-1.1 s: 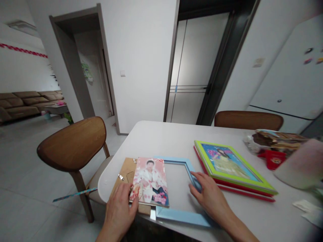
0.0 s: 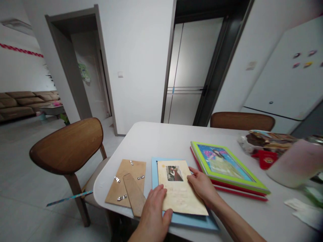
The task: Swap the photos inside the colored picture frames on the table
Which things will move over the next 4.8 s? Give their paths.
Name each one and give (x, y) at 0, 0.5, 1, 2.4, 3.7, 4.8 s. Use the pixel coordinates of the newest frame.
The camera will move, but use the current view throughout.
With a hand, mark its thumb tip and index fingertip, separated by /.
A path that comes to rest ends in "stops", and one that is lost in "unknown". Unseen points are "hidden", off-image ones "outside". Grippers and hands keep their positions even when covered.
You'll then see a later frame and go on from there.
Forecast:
light blue picture frame: (178, 191) (174, 189) (174, 189) (173, 186) (173, 186) (173, 189)
brown backing board with stand: (129, 184) (129, 184) (125, 186) (174, 183) (172, 186) (172, 186)
left hand: (167, 211)/(167, 190) (153, 217)/(153, 191) (119, 209)/(121, 191) (179, 222)/(174, 208) (172, 223)/(170, 210) (172, 227)/(168, 210)
right hand: (190, 176)/(183, 166) (179, 178)/(178, 169) (135, 209)/(131, 188) (188, 198)/(181, 188) (182, 222)/(171, 204) (166, 164)/(165, 166)

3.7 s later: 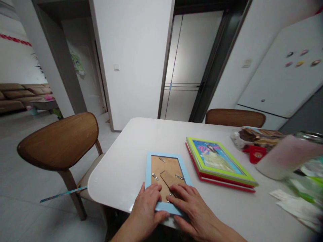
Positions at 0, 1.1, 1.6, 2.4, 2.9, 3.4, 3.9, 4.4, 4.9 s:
light blue picture frame: (168, 180) (168, 183) (165, 174) (222, 150) (191, 145) (159, 135) stops
pink portrait photo with cream paper back: hidden hidden hidden (222, 150) (191, 144) (159, 134) (160, 131) (160, 131) (156, 134)
lime green picture frame: (216, 159) (216, 159) (216, 159) (216, 159) (192, 161) (159, 148) (158, 139) stops
red picture frame: (216, 175) (216, 175) (216, 175) (216, 175) (189, 168) (159, 154) stops
left hand: (166, 216)/(164, 203) (166, 219)/(162, 203) (163, 205)/(155, 197) (210, 164)/(203, 151) (177, 160)/(175, 149) (143, 142)/(143, 139) (175, 132)/(158, 111) (142, 127)/(155, 146) (140, 137)/(150, 153)
right hand: (176, 215)/(165, 197) (161, 159)/(161, 161) (179, 154)/(177, 154) (238, 154)/(232, 148) (209, 151)/(203, 150) (175, 135)/(175, 132) (175, 138)/(181, 112) (175, 128)/(172, 150) (158, 135)/(157, 148)

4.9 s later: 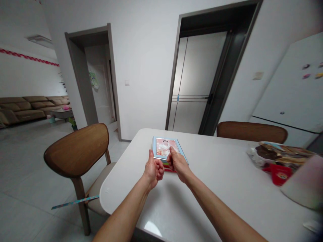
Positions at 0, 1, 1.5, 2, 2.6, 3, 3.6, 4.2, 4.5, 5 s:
light blue picture frame: (169, 150) (183, 213) (177, 210) (176, 209) (176, 209) (176, 208) (178, 207) (182, 212) (182, 212) (182, 208)
brown backing board with stand: hidden (184, 213) (178, 206) (176, 205) (176, 205) (176, 205) (176, 205) (179, 202) (152, 193) (134, 193)
pink portrait photo with cream paper back: (167, 149) hidden hidden hidden hidden hidden hidden hidden (182, 205) (182, 205)
left hand: (151, 150)/(161, 167) outside/(207, 240) (166, 217)/(164, 195) (157, 206)/(153, 188) (155, 206)/(154, 188) (156, 204)/(155, 188) (156, 204)/(156, 186) (163, 197)/(159, 184) (141, 183)/(140, 180) (125, 186)/(124, 175)
right hand: (169, 149)/(167, 161) (202, 204)/(194, 188) (196, 206)/(189, 194) (185, 194)/(180, 189) (166, 185)/(163, 180) (160, 201)/(160, 201) (182, 232)/(177, 232) (184, 209)/(177, 197) (186, 195)/(184, 184) (201, 200)/(198, 184)

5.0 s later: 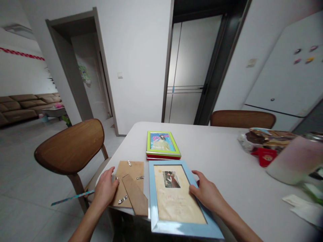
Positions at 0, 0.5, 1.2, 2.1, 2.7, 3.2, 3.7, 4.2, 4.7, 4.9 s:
light blue picture frame: (176, 194) (182, 194) (183, 196) (184, 196) (179, 195) (180, 196) (179, 194) stops
brown backing board with stand: (129, 184) (128, 184) (128, 184) (128, 184) (128, 184) (128, 184) (129, 185) (169, 189) (180, 190) (179, 190)
pink portrait photo with cream paper back: (176, 192) (172, 180) (151, 189) (158, 175) (179, 190) (179, 192) (180, 191) (180, 191) hidden hidden
left hand: (120, 179)/(118, 168) (179, 207)/(182, 184) (139, 203)/(136, 193) (150, 187)/(153, 178) (167, 226)/(171, 205) (159, 229)/(162, 206) (115, 208)/(121, 192) (161, 214)/(164, 203) (173, 218)/(175, 213) (183, 240)/(178, 210)
right hand: (193, 186)/(191, 171) (191, 179)/(193, 164) (198, 186)/(198, 177) (171, 181)/(165, 174) (189, 180)/(182, 172) (185, 182)/(188, 181) (137, 206)/(138, 188) (184, 210)/(176, 194) (196, 210)/(188, 197) (196, 191)/(191, 186)

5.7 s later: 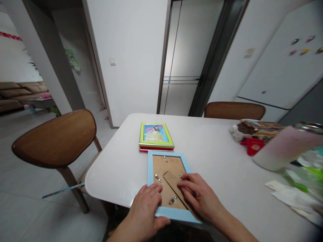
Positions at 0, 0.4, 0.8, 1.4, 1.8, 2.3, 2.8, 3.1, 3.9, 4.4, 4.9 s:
light blue picture frame: (171, 182) (171, 182) (170, 183) (171, 184) (170, 183) (173, 185) (209, 175) (217, 162) stops
brown backing board with stand: (171, 181) (171, 181) (171, 181) (171, 181) (171, 181) (173, 185) (205, 164) hidden hidden hidden hidden
pink portrait photo with cream paper back: hidden hidden hidden hidden hidden hidden (213, 174) (216, 161) (215, 164) stops
lime green picture frame: (155, 134) (155, 134) (155, 134) (155, 134) (155, 134) (155, 134) (155, 134) (155, 134) (156, 134) (156, 147) (180, 181)
left hand: (168, 225)/(164, 206) (165, 225)/(163, 208) (165, 226)/(162, 208) (165, 227)/(162, 207) (164, 226)/(162, 206) (169, 225)/(168, 208) (206, 203)/(192, 182) (203, 181)/(200, 169) (160, 151)/(157, 147) (145, 153)/(145, 148) (189, 224)/(192, 192)
right hand: (183, 188)/(176, 186) (179, 212)/(169, 210) (163, 183)/(156, 180) (165, 162)/(163, 161) (165, 157)/(165, 159) (186, 159)/(184, 158) unknown

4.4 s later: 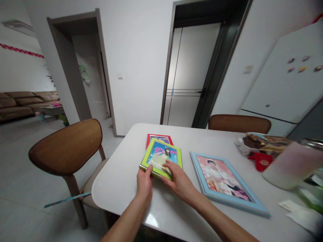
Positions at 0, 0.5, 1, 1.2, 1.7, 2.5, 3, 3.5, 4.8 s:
lime green picture frame: (163, 158) (188, 193) (165, 196) (165, 196) (166, 197) (165, 195) (166, 197) (166, 196) (168, 198)
brown backing board with stand: hidden (185, 191) (165, 193) (165, 193) (166, 194) (164, 194) (164, 194) (164, 194) (131, 185)
left hand: (152, 163)/(151, 158) (199, 239)/(200, 205) (191, 234)/(193, 221) (192, 236)/(193, 223) (147, 197)/(145, 181) (145, 198)/(146, 182) (145, 198)/(147, 182) (145, 198)/(146, 182) (122, 179)/(123, 181)
right hand: (164, 174)/(162, 165) (207, 177)/(203, 163) (185, 195)/(181, 180) (185, 196)/(180, 184) (179, 187)/(175, 186) (150, 187)/(151, 191) (159, 171)/(157, 170) (171, 216)/(161, 211) (177, 188)/(176, 179)

